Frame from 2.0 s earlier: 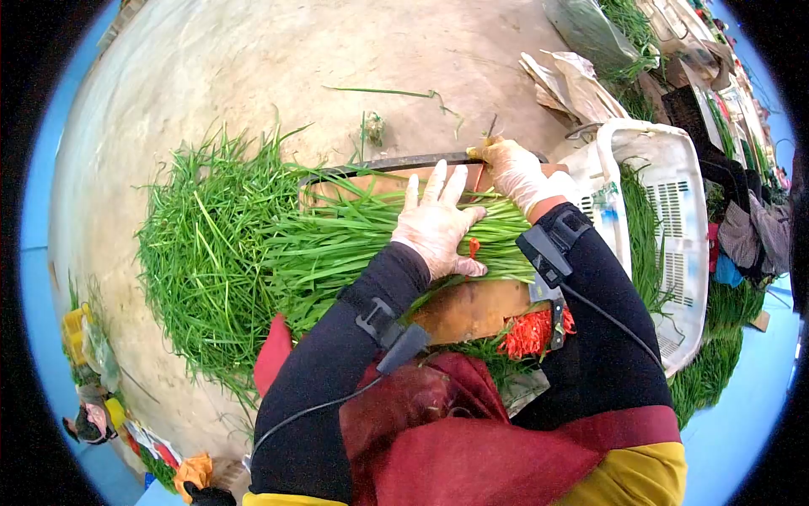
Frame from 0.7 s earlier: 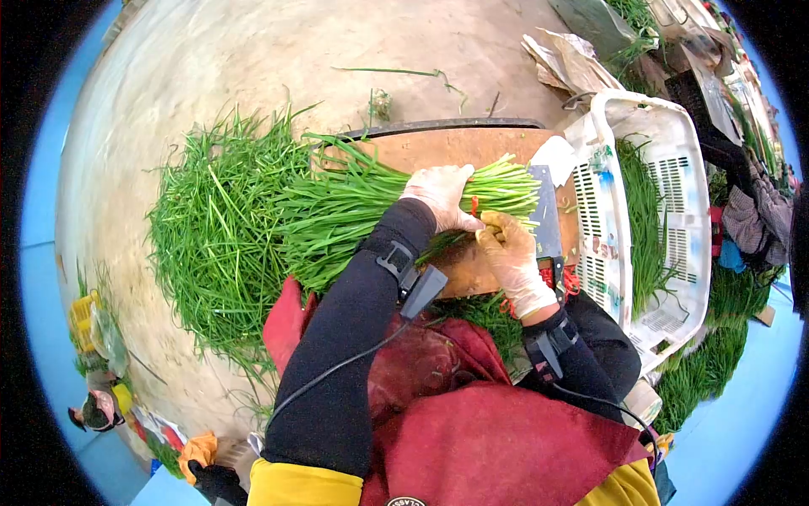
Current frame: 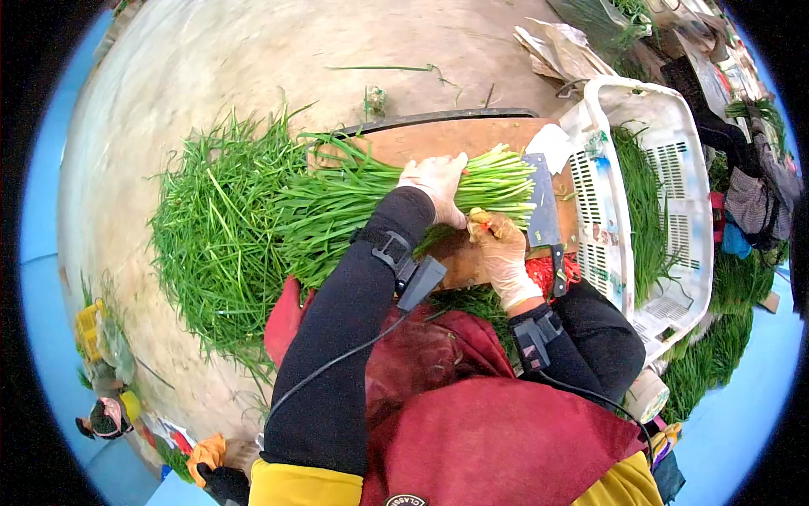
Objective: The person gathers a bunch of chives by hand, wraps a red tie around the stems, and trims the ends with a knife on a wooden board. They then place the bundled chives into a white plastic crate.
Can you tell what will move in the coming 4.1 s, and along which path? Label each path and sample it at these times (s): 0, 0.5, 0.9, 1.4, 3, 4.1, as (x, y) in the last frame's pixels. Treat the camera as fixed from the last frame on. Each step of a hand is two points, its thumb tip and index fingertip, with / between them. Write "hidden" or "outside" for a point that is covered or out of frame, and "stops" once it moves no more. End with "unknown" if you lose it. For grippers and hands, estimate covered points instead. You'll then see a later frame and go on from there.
bunch of green chives: (383, 199) (381, 199) (382, 203) (386, 200) (384, 212) (377, 218)
cleaver with black handle: (544, 218) (544, 218) (544, 218) (544, 218) (544, 218) (517, 220)
red plastic tie: (487, 225) (481, 218) (475, 206) (474, 205) (469, 221) (449, 236)
left hand: (462, 219)/(460, 158) (462, 218)/(461, 154) (462, 211)/(458, 156) (455, 212)/(467, 157) (469, 210)/(471, 155) (462, 225)/(443, 154)
right hand: (470, 225)/(471, 214) (471, 228)/(469, 212) (465, 217)/(470, 189) (470, 215)/(484, 168) (471, 245)/(465, 237) (527, 243)/(526, 222)

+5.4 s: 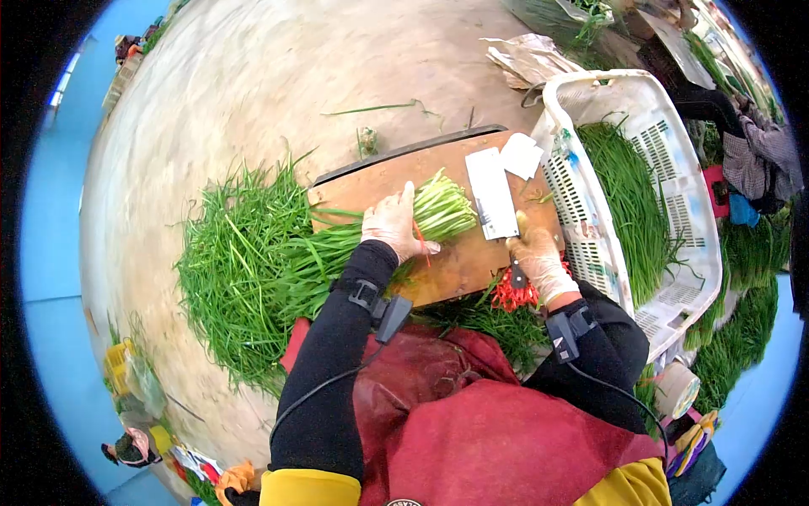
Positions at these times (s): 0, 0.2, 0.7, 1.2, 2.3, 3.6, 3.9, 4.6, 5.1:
bunch of green chives: (354, 243) (355, 243) (355, 245) (351, 249) (352, 253) (354, 256) (351, 257) (352, 258) (356, 265)
red plastic tie: (421, 240) (422, 243) (423, 241) (424, 237) (422, 245) (423, 214) (423, 238) (414, 240) (423, 248)
left hand: (433, 247)/(406, 180) (432, 246)/(406, 180) (432, 245)/(405, 184) (419, 253)/(402, 181) (427, 228)/(402, 197) (420, 249)/(395, 193) (429, 252)/(394, 194) (429, 246)/(389, 191) (436, 262)/(402, 231)
right hand: (509, 234)/(507, 219) (485, 203)/(479, 185) (449, 193)/(450, 189) (435, 253)/(429, 254) (432, 217)/(425, 221) (412, 238)/(414, 224) (441, 234)/(445, 200) (426, 256)/(426, 249) (448, 254)/(442, 239)

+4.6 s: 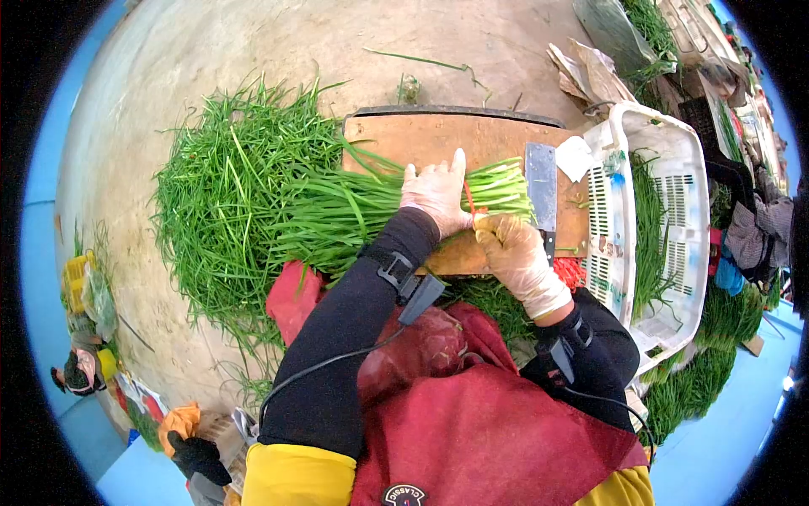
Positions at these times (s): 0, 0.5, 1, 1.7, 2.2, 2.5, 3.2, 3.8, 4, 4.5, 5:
bunch of green chives: (392, 206) (394, 216) (394, 216) (397, 221) (385, 203) (400, 210) (406, 217) (403, 226) (400, 228) (391, 212) (420, 220)
red plastic tie: (471, 206) (474, 217) (478, 233) (478, 239) (480, 195) (485, 233) hidden hidden hidden (441, 177) (432, 156)
left hand: (483, 218)/(455, 148) (485, 236)/(455, 193) (484, 236)/(453, 194) (476, 247)/(467, 180) (469, 213)/(446, 158) (495, 218)/(483, 153) (480, 220)/(473, 170) (466, 225)/(459, 199) (465, 219)/(460, 202) (473, 227)/(454, 192) (512, 233)/(517, 168)
right hand: (484, 228)/(484, 220) (517, 233)/(513, 216) (543, 181)/(536, 170) (488, 261)/(472, 264) (499, 207)/(481, 211) (487, 256)/(478, 252) (507, 231)/(493, 219) (473, 259)/(471, 260) (458, 214)/(455, 207) (546, 231)/(551, 216) (546, 239)/(559, 217)

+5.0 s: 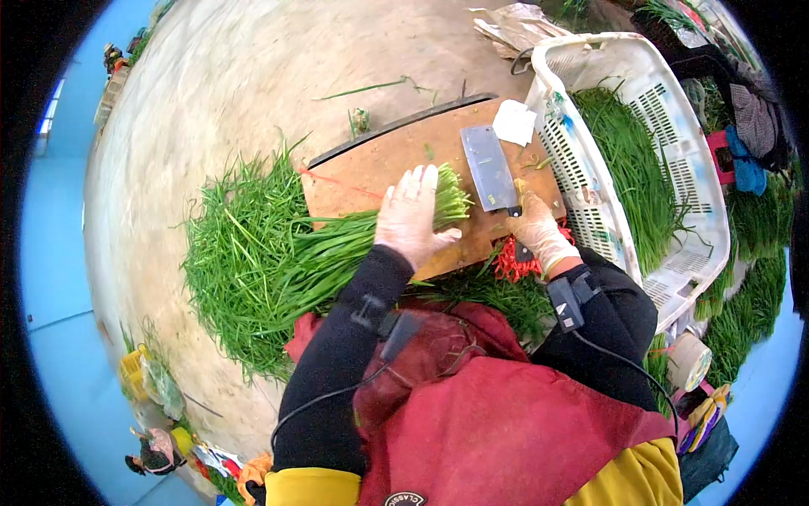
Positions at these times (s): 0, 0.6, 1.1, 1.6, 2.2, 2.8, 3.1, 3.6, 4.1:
bunch of green chives: (358, 243) (361, 223) (366, 220) (355, 220) (346, 232) (345, 239) (345, 241) (344, 240) (355, 234)
cleaver with black handle: (494, 185) (473, 200) (443, 182) (456, 198) (468, 176) (481, 185) stops
red plastic tie: (348, 187) (354, 185) (358, 184) (374, 193) (393, 206) (398, 212) (400, 213) (398, 211) (367, 216)
left hand: (451, 224)/(428, 163) (443, 206)/(421, 175) (435, 198)/(418, 179) (436, 205)/(413, 158) (391, 238)/(367, 186) (394, 242)/(371, 195) (396, 244)/(373, 195) (398, 244)/(372, 189) (378, 247)/(351, 192)
right hand: (508, 214)/(517, 187) (502, 240)/(493, 185) (468, 221)/(455, 176) (490, 240)/(482, 199) (491, 207)/(480, 173) (493, 199)/(490, 173) (437, 201)/(441, 202) (457, 184)/(458, 186) (506, 219)/(501, 213)

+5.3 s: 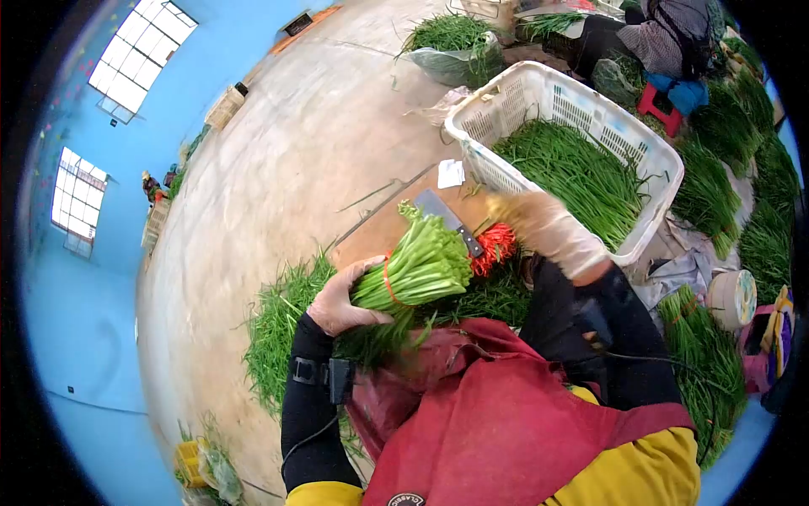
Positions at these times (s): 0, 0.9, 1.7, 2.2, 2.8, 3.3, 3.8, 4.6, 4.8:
bunch of green chives: (392, 291) (724, 324) (709, 389) hidden hidden hidden hidden hidden hidden
red plastic tie: (388, 281) (774, 317) hidden hidden hidden hidden hidden hidden hidden
red plastic tie: hidden hidden hidden hidden hidden hidden (499, 211) (402, 283) (403, 284)
left hand: (389, 317)/(386, 258) (595, 320)/(626, 275) (560, 274)/(563, 233) (446, 273)/(441, 255) (439, 276)/(437, 267) (441, 278)/(439, 268) (440, 278)/(440, 270) (412, 253)/(421, 255) (418, 262)/(421, 263)
right hand: (490, 210)/(485, 197) (727, 334)/(734, 326) (697, 368)/(694, 369) (653, 259)/(652, 251) (488, 223)/(491, 221) (489, 235)/(493, 234) (514, 207)/(517, 207) (420, 268)/(425, 269) (422, 279)/(430, 280)

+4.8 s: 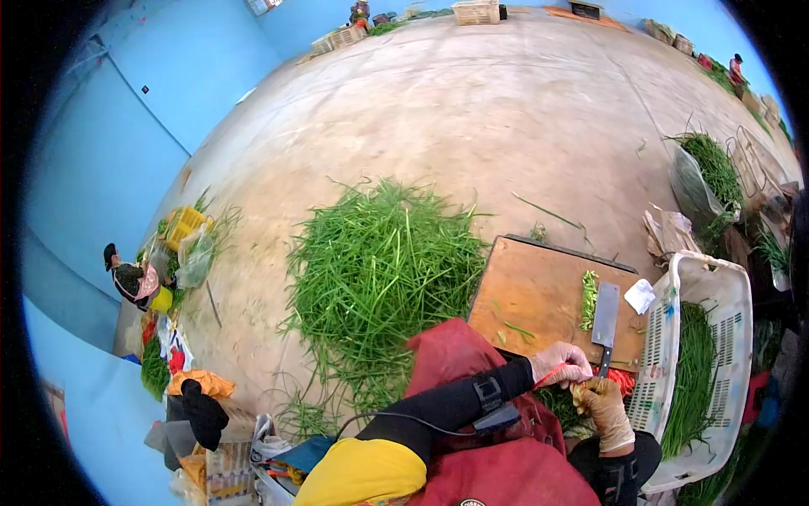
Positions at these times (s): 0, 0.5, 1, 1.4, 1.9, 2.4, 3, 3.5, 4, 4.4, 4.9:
cleaver with black handle: (605, 325) (605, 325) (605, 325) (605, 325) (605, 325) (605, 325) (606, 322) (595, 315) (587, 319) (591, 321) (615, 324)
red plastic tie: (556, 371) (540, 357) (532, 370) (542, 349) (582, 328) (564, 323) (512, 246) (507, 235) (497, 236) (546, 272) (570, 284)
left hand: (588, 373)/(586, 373) (580, 361)/(586, 357) (569, 385)/(575, 378) (576, 362)/(583, 354) (553, 273)/(563, 277) (563, 300)/(563, 314) (519, 240)/(535, 249) (515, 233)/(532, 239) (504, 230)/(522, 234) (555, 255)/(570, 269) (580, 283)/(583, 294)
right hand: (575, 387)/(577, 392) (583, 373)/(576, 375) (561, 398)/(557, 402) (579, 364)/(570, 376) (600, 337)/(588, 341) (568, 330)/(561, 332) (608, 338)/(625, 316) (593, 321)/(600, 300) (577, 323)/(583, 307) (588, 339)/(599, 321) (568, 324)/(564, 328)

